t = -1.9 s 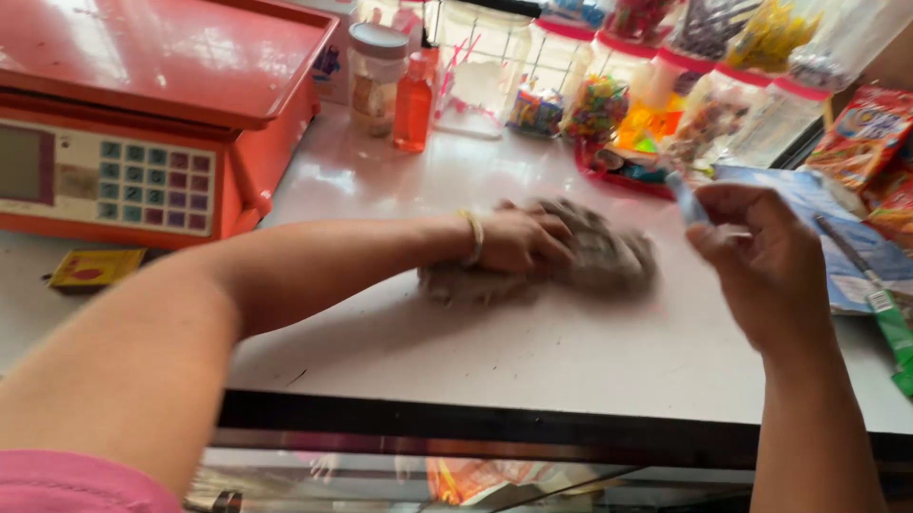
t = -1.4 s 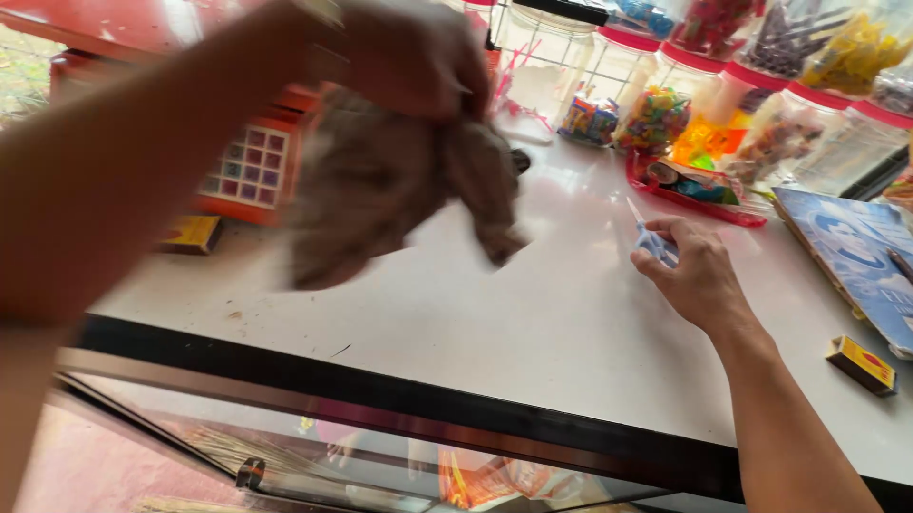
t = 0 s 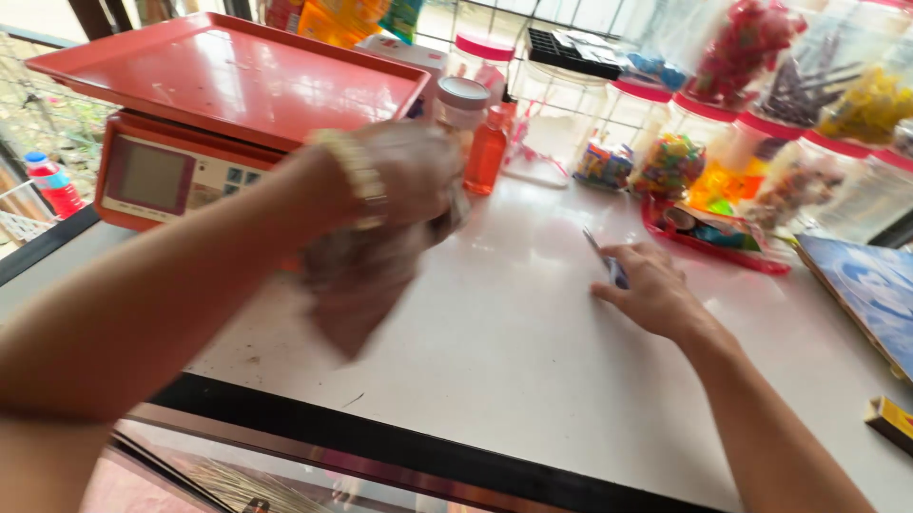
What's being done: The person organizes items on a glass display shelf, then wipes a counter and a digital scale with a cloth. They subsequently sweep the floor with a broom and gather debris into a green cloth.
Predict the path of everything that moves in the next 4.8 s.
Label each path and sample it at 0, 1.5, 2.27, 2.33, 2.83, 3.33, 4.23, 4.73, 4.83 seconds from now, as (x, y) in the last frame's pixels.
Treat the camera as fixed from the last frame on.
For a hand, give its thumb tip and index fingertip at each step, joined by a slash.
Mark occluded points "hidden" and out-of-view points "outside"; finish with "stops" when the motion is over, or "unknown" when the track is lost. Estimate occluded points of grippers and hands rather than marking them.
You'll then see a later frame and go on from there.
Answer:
brown wiping cloth: (374, 271) outside (41, 280) (181, 291) (107, 260) (105, 184) (299, 95) (50, 48) (41, 47)
blue-handled scissors: (609, 264) (547, 251) stops
red digital scale: (228, 128) (228, 128) (247, 117) (238, 107) (245, 63) (259, 71) (305, 173) (302, 159) (296, 154)
left hand: (428, 194)/(432, 188) outside (12, 334)/(53, 293) (139, 406)/(191, 350) (128, 212)/(139, 176) (127, 140)/(142, 149) (331, 68)/(328, 87) outside outside
right hand: (593, 288)/(601, 251) (442, 273)/(438, 222) (246, 239)/(195, 215) (245, 229)/(194, 200) (240, 154)/(213, 117) (238, 186)/(192, 146) (420, 74)/(440, 85) (374, 84)/(361, 118) (366, 79)/(355, 111)

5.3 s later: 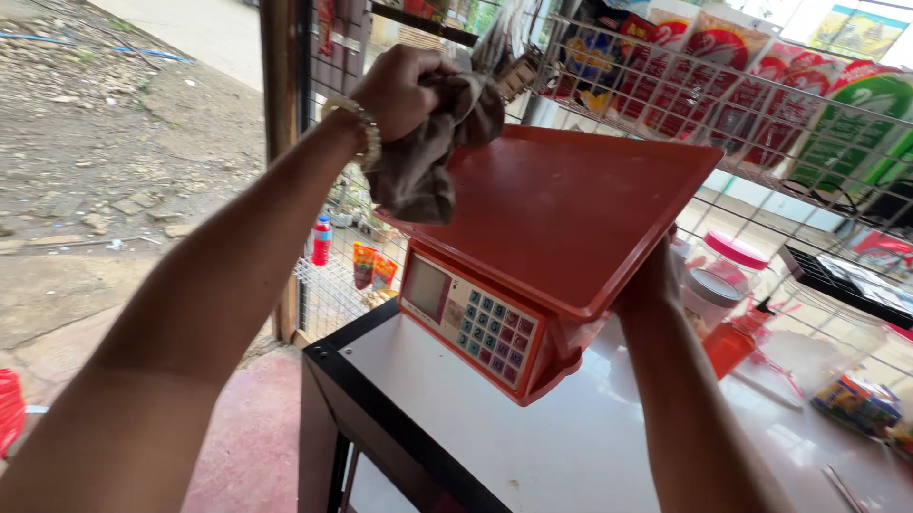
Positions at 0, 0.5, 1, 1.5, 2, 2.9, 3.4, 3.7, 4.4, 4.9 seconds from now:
brown wiping cloth: (432, 150) (379, 167) (464, 118) (286, 243) (241, 307) (261, 331) (356, 381) (372, 404) (679, 435) (301, 261)
yellow matchbox: (714, 459) (714, 459) (714, 459) (714, 459) (714, 459) (714, 459) (714, 459) (751, 482) outside (805, 507)
red digital scale: (535, 256) (506, 213) (499, 210) (504, 220) (526, 230) (538, 281) stops
left hand: (441, 96)/(463, 77) (399, 111)/(417, 113) (481, 81)/(503, 47) (325, 220)/(326, 218) (299, 239)/(318, 238) (275, 283)/(288, 279) (384, 326)/(406, 312) (412, 360)/(428, 349) (759, 473)/(750, 433) (292, 304)/(317, 294)
right hand: (647, 188)/(615, 192) (581, 115)/(601, 129) (569, 113)/(613, 125) (597, 135)/(609, 156) (629, 150)/(606, 166) (626, 247)/(591, 248) (607, 256)/(586, 254) (622, 282)/(614, 283) outside/(816, 500) (758, 505)/(742, 464)

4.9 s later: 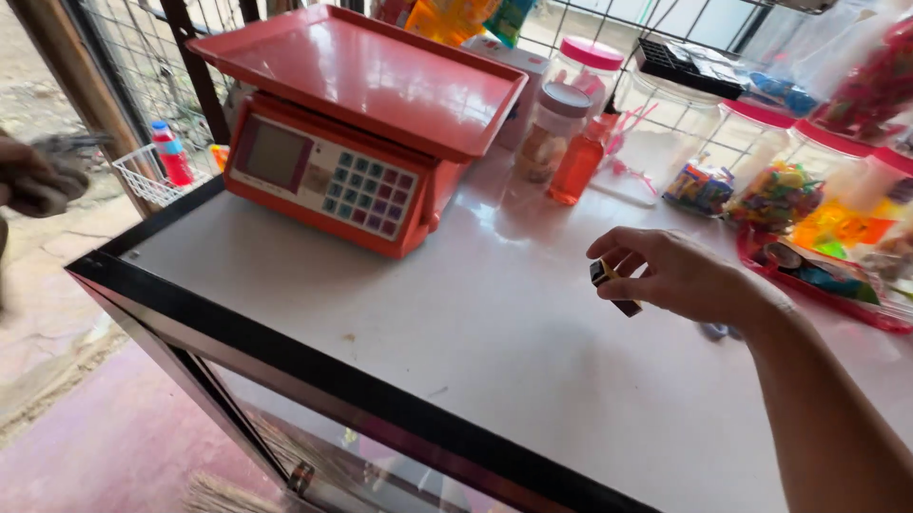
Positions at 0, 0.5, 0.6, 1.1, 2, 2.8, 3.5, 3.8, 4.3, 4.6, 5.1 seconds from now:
brown wiping cloth: (50, 174) (538, 315) (587, 293) (172, 302) (428, 362) hidden hidden hidden hidden hidden hidden
yellow matchbox: (613, 285) (693, 306) (712, 314) (591, 330) (504, 350) hidden hidden hidden hidden hidden hidden
stick broom: (235, 497) (235, 497) (235, 497) (235, 497) (235, 497) (235, 497) outside outside outside outside outside
left hand: (71, 231)/(112, 213) (586, 318)/(602, 298) (631, 294)/(632, 279) (161, 381)/(188, 344) (390, 367)/(382, 307) outside outside outside outside unknown
right hand: (595, 298)/(587, 268) (672, 306)/(675, 270) (689, 317)/(692, 279) (581, 341)/(565, 293) (445, 437)/(467, 405) outside outside outside outside outside outside

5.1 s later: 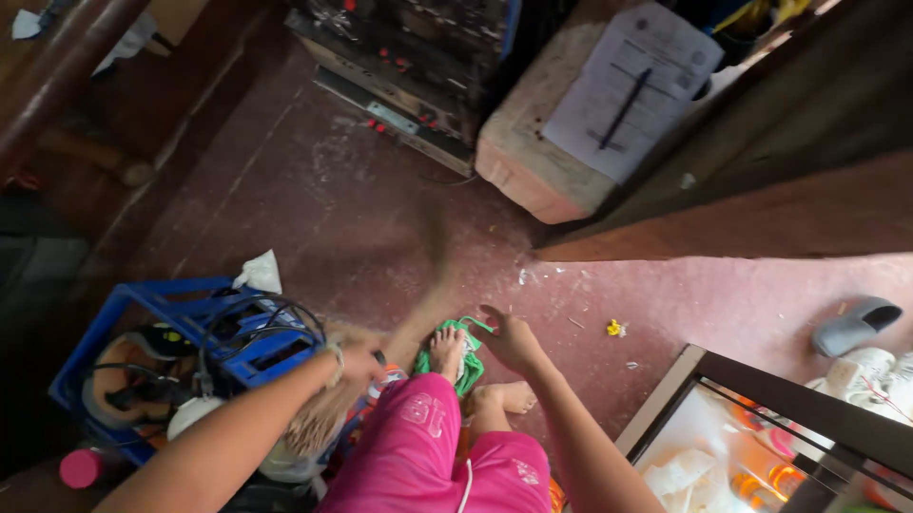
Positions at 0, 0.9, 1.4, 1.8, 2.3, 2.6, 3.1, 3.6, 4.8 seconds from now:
stick broom: (392, 349) (152, 334) (124, 376) (200, 314) (148, 116) (77, 124) (219, 130) (264, 157) (306, 170)
left hand: (387, 381)/(390, 353) (251, 402)/(238, 368) (223, 421)/(207, 393) (290, 417)/(300, 366) (301, 267)/(307, 241) (164, 291)/(168, 260) (305, 266)/(310, 249) (273, 298)/(289, 260) (299, 297)/(334, 270)
right hand: (472, 328)/(484, 304) (416, 320)/(427, 299) (423, 324)/(432, 304) (374, 290)/(386, 258) (349, 216)/(362, 197) (343, 208)/(356, 191) (346, 215)/(356, 201) (374, 228)/(383, 219) (418, 250)/(428, 243)

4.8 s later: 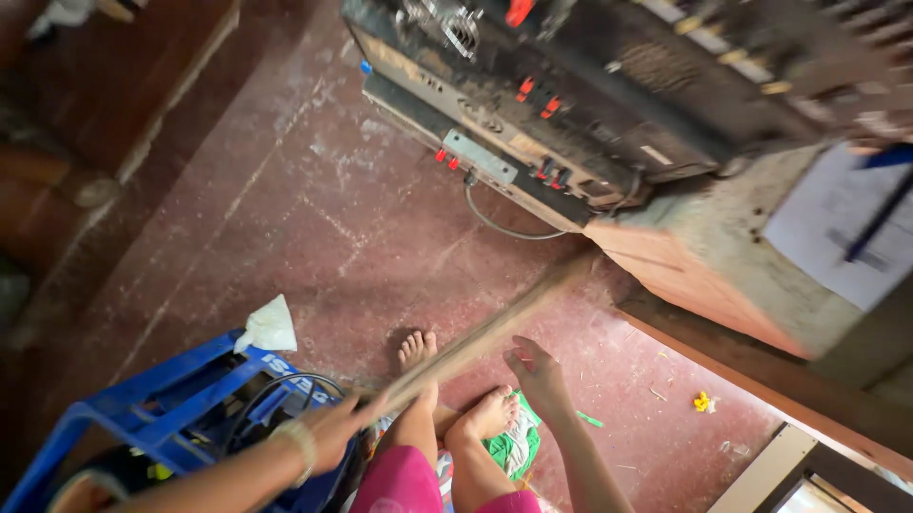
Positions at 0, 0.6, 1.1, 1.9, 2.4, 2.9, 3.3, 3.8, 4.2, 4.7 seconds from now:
stick broom: (428, 373) (414, 430) (386, 405) (295, 411) (408, 454) (572, 508) outside outside outside outside
wooden door: (827, 385) (827, 385) (827, 385) (827, 385) (827, 385) (827, 385) outside outside outside outside
left hand: (344, 435)/(391, 388) outside/(375, 430) outside/(365, 413) outside/(251, 400) outside/(381, 446) outside/(544, 467) outside/(380, 509) outside outside outside
right hand: (508, 356)/(516, 339) (547, 421)/(556, 398) (577, 392)/(588, 371) (552, 332)/(565, 310) (559, 396)/(570, 369) (803, 435)/(905, 410) (889, 485)/outside outside outside/(811, 511) outside

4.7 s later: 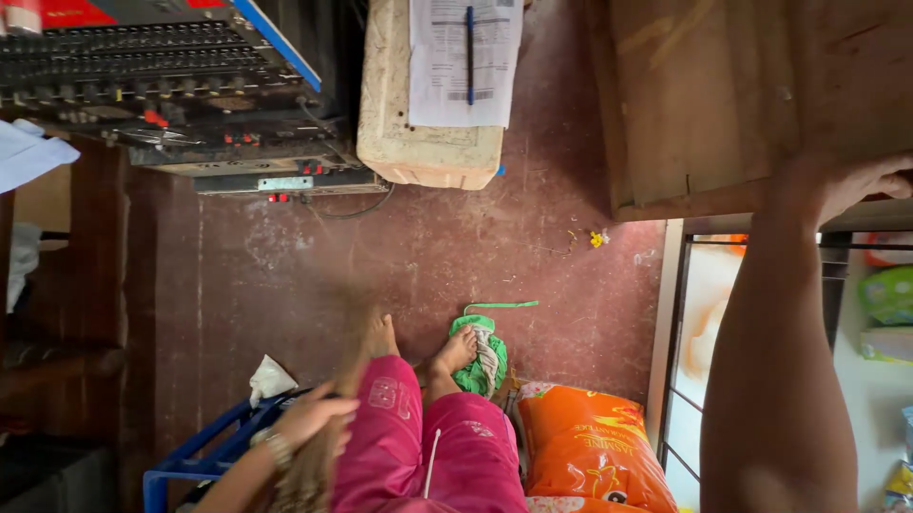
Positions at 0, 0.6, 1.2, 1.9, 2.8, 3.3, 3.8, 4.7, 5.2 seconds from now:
stick broom: (335, 399) (468, 292) (472, 233) (436, 229) (457, 249) (415, 241) (397, 257) (373, 280) (422, 282)
green cloth: (479, 356) (479, 356) (479, 356) (482, 351) (483, 346) (588, 275) (593, 288) (598, 324) (628, 321)
wooden door: (763, 100) (817, 101) hidden hidden hidden hidden (659, 75) stops
left hand: (352, 404)/(352, 396) (462, 330)/(464, 311) (429, 267)/(444, 254) (369, 253)/(396, 226) (424, 274)/(446, 249) (336, 288)/(361, 264) unknown
right hand: (835, 148)/outside (677, 210)/(706, 192) (524, 295)/(544, 300) (485, 342)/(489, 349) (501, 360)/(496, 360) (598, 321)/(590, 312) (652, 313)/(646, 311) (641, 378)/(640, 374) (706, 307)/(715, 306)

